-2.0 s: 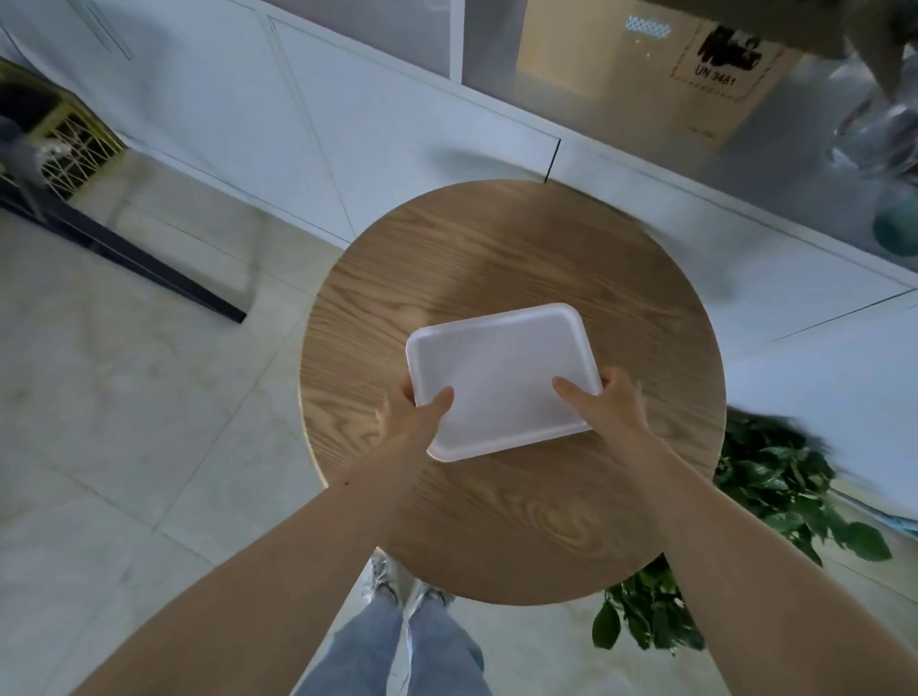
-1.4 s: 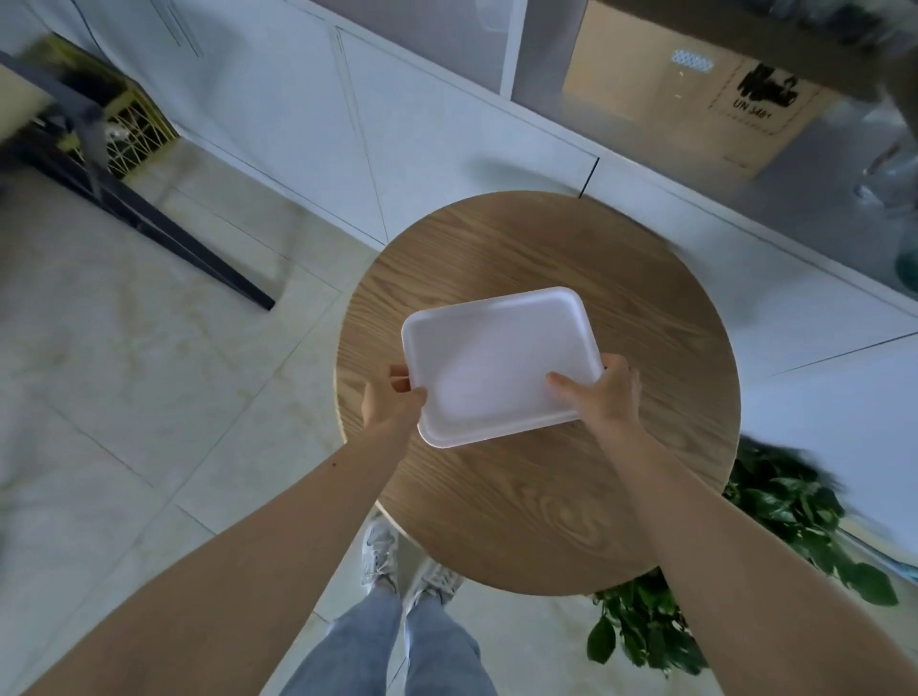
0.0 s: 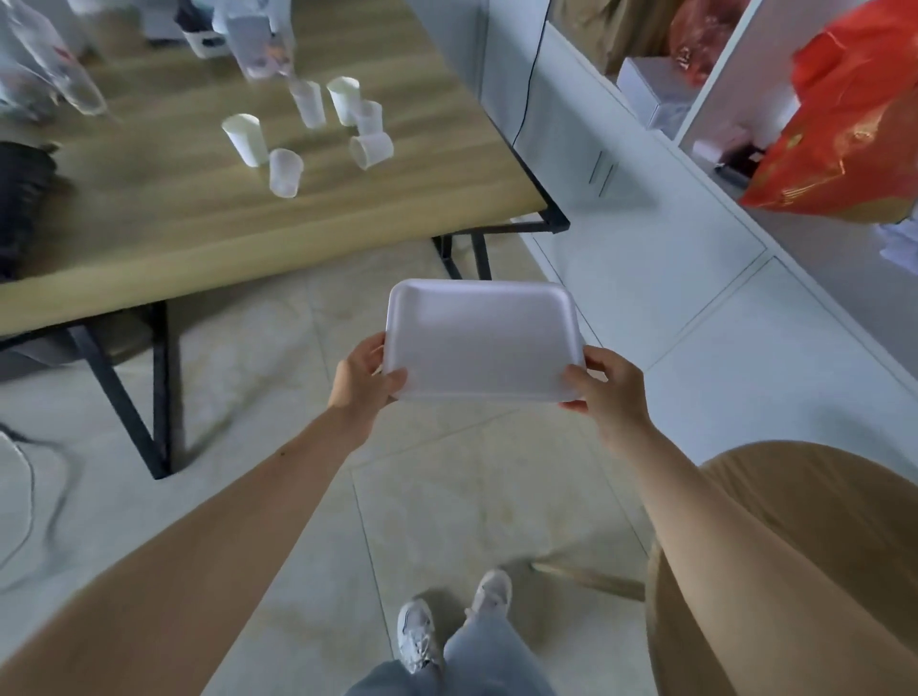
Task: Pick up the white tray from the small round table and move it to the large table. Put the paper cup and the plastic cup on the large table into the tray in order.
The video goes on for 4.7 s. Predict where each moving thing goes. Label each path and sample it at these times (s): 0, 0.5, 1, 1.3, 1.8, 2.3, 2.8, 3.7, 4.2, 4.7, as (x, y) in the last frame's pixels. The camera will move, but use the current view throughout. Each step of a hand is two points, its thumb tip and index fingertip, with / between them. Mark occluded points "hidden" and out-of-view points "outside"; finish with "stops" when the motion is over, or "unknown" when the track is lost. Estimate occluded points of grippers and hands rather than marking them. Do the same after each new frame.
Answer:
white tray: (483, 340) (404, 250) (316, 205) (262, 183) (218, 151) (195, 115) (180, 92) (181, 97) (204, 107) (238, 120)
white paper cup: (245, 139) (245, 139) (245, 139) (245, 139) (245, 139) (245, 139) (245, 139) (242, 122) (224, 93) (193, 86)
left hand: (404, 378)/(397, 336) (342, 297)/(318, 264) (258, 252)/(259, 234) (200, 223)/(203, 211) (159, 187)/(164, 172) (138, 146)/(143, 134) (130, 123)/(133, 110) (143, 122)/(143, 114) (175, 138)/(171, 120) (198, 147)/(199, 138)
right hand: (569, 373)/(566, 353) (485, 261)/(483, 244) (394, 212)/(391, 198) (337, 194)/(337, 178) (291, 158)/(298, 151) (264, 123)/(270, 117) (248, 105)/(267, 116) (225, 125)/(252, 112) (211, 98)/(236, 84) (174, 85)/(209, 79)

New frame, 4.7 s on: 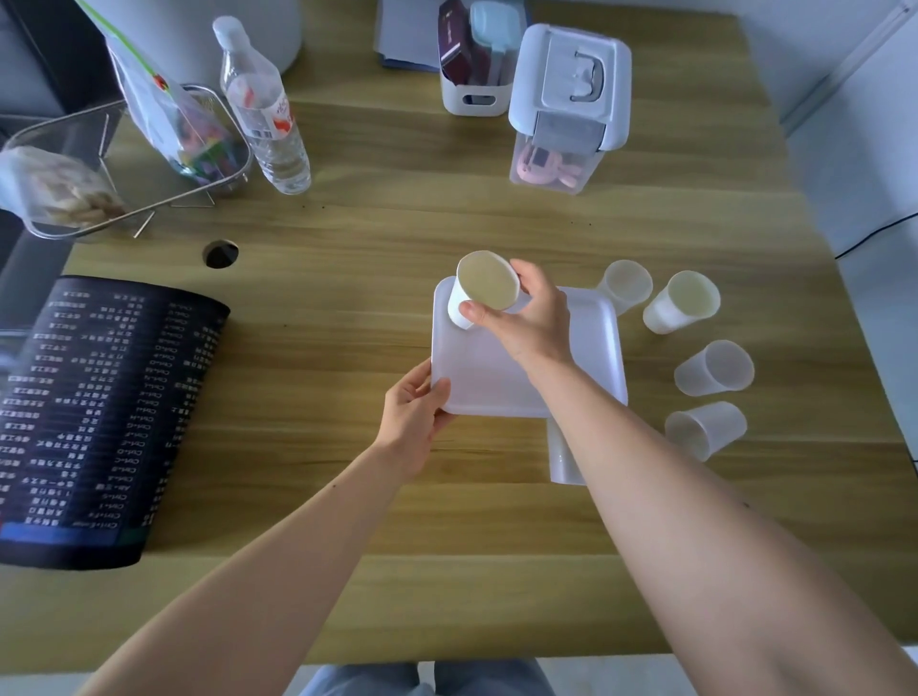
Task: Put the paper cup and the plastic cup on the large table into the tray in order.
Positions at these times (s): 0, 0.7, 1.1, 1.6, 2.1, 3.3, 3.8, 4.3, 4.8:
white tray: (528, 352) (527, 338) (515, 338) (522, 336) (548, 345) (565, 338) (579, 339) (549, 330) (513, 334)
white paper cup: (482, 288) (478, 273) (467, 275) (477, 275) (505, 279) (523, 274) (535, 268) (499, 265) (465, 275)
white paper cup: (681, 301) (681, 301) (681, 301) (681, 301) (681, 301) (685, 287) (645, 288) (605, 279) (567, 284)
clear plastic cup: (622, 286) (622, 286) (623, 276) (611, 254) (566, 287) (569, 287) (586, 281) (550, 273) (517, 277)
left hand: (451, 384)/(455, 359) (450, 363)/(451, 340) (440, 362)/(443, 341) (451, 360)/(454, 337) (474, 366)/(481, 343) (490, 356)/(498, 334) (501, 356)/(505, 333) (473, 355)/(477, 333) (446, 367)/(447, 343)
right hand: (461, 303)/(503, 264) (595, 270)/(639, 257) (600, 276)/(656, 251) (592, 256)/(636, 229) (543, 300)/(580, 254) (664, 291)/(723, 262) (626, 295)/(682, 245) (626, 331)/(668, 311) (532, 435)/(588, 409)

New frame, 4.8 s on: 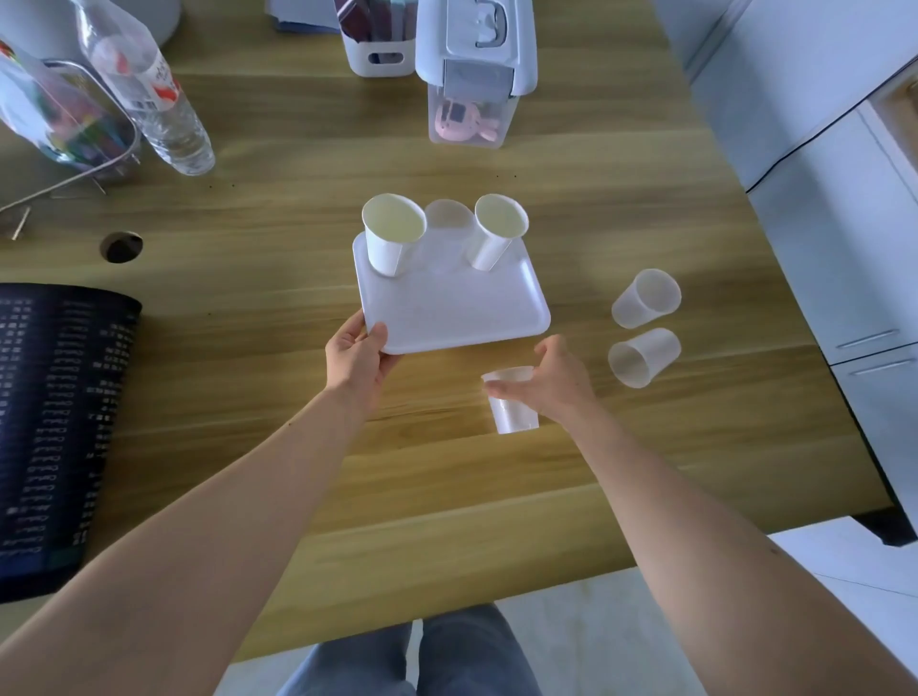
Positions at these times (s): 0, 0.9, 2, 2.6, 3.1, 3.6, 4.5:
white tray: (450, 288) (492, 303) (527, 268) (530, 258) (544, 263) (545, 269) (537, 279)
white paper cup: (392, 232) (432, 241) (472, 208) (479, 202) (494, 201) (496, 205) (483, 217)
white paper cup: (496, 231) (546, 241) (585, 206) (588, 198) (611, 193) (613, 205) (597, 217)
clear plastic cup: (446, 231) (491, 239) (525, 208) (530, 203) (547, 203) (550, 209) (537, 219)
clear plastic cup: (512, 400) (496, 312) (487, 268) (494, 259) (508, 264) (507, 269) (497, 276)
clear plastic cup: (645, 299) (645, 299) (654, 294) (658, 272) (593, 249) (565, 268) (552, 276)
left hand: (387, 330)/(385, 307) (421, 342)/(423, 321) (460, 303)/(459, 284) (469, 290)/(469, 273) (480, 294)/(482, 276) (477, 298)/(479, 280) (469, 310)/(470, 291)
right hand: (482, 383)/(534, 352) (474, 339)/(519, 285) (630, 300)/(683, 273) (638, 266)/(689, 249) (562, 265)/(613, 216) (568, 282)/(621, 232) (646, 341)/(668, 327)

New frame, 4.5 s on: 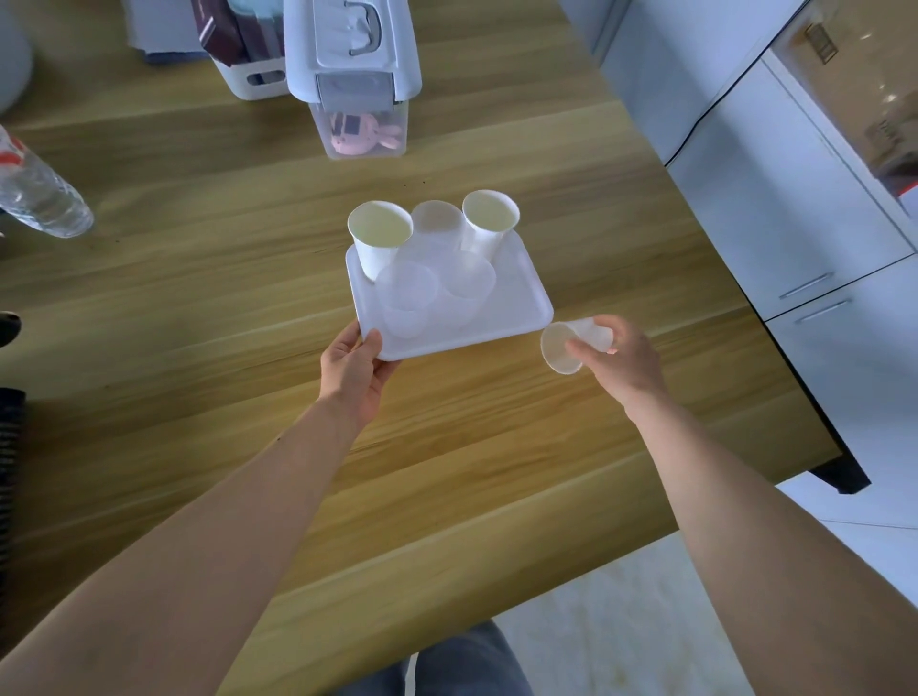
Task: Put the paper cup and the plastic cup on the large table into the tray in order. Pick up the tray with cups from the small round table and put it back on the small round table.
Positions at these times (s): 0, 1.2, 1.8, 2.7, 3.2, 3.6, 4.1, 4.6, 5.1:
white tray: (449, 291) (458, 292) (443, 284) (492, 329) (573, 396) (672, 475) outside outside outside
white paper cup: (379, 237) (388, 235) (370, 225) (423, 251) (519, 301) (633, 367) (859, 559) outside outside
white paper cup: (486, 224) (502, 226) (486, 213) (557, 263) (659, 344) (778, 441) outside outside outside
clear plastic cup: (436, 230) (448, 228) (432, 218) (492, 257) (591, 320) (703, 400) outside outside outside
clear plastic cup: (407, 296) (415, 299) (398, 289) (437, 324) (512, 375) (605, 442) (794, 628) outside outside
clear plastic cup: (465, 286) (475, 289) (458, 279) (507, 335) (598, 416) (712, 514) outside outside outside
clear plastic cup: (575, 343) (538, 284) (524, 275) (581, 341) (668, 433) (780, 540) outside outside outside
left hand: (383, 336)/(383, 316) (388, 337)/(385, 317) (371, 330)/(373, 310) (402, 361)/(410, 339) (471, 404)/(478, 385) (558, 463)/(570, 444) (738, 645)/(756, 627) outside outside
right hand: (569, 339)/(592, 318) (560, 278)/(554, 293) (531, 320)/(583, 299) (587, 385)/(579, 386) (662, 472)/(657, 471) (751, 581)/(741, 582) outside outside outside

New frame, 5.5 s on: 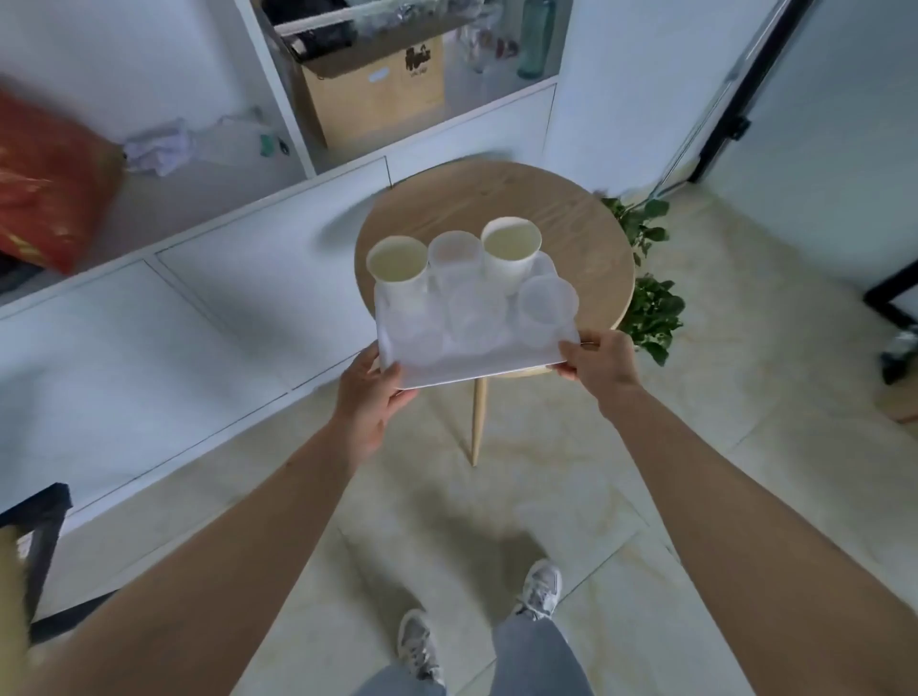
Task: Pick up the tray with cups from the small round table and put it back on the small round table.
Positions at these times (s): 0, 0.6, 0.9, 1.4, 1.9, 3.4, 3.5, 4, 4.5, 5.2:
white tray: (475, 320) (559, 244) (551, 211) (524, 194) (506, 219) (498, 235) (495, 234) (479, 224) (470, 219) (471, 219)
white paper cup: (399, 271) (492, 208) (490, 181) (468, 181) (456, 217) (450, 234) (447, 232) (430, 214) (423, 205) (423, 204)
white paper cup: (509, 253) (583, 183) (569, 154) (523, 144) (496, 175) (491, 192) (489, 191) (478, 183) stops
clear plastic cup: (456, 261) (538, 195) (529, 167) (496, 161) (475, 196) (469, 213) (467, 211) (453, 199) (447, 191) (448, 191)
clear plastic cup: (417, 329) (512, 257) (511, 224) (498, 213) (491, 240) (485, 259) (482, 258) (459, 244) (448, 237) (449, 237)
clear plastic cup: (476, 317) (562, 243) (554, 210) (526, 192) (511, 217) (503, 236) (500, 234) (482, 226) (473, 223) (473, 222)
clear plastic cup: (544, 309) (618, 227) (603, 194) (563, 171) (536, 193) (528, 210) (526, 209) (512, 206) stops
left hand: (407, 364)/(400, 338) (509, 287)/(501, 273) (513, 249)/(506, 236) (503, 239)/(490, 230) (499, 268)/(480, 261) (498, 282)/(485, 282) (494, 281)/(480, 282) (465, 270)/(454, 273) (449, 265)/(443, 265) (451, 265)/(446, 265)
right hand: (563, 349)/(560, 346) (633, 260)/(629, 257) (617, 223)/(615, 221) (576, 190)/(575, 184) (554, 202)/(553, 204) (547, 225)/(545, 222) (545, 224)/(543, 222) (531, 222)/(530, 221) stops

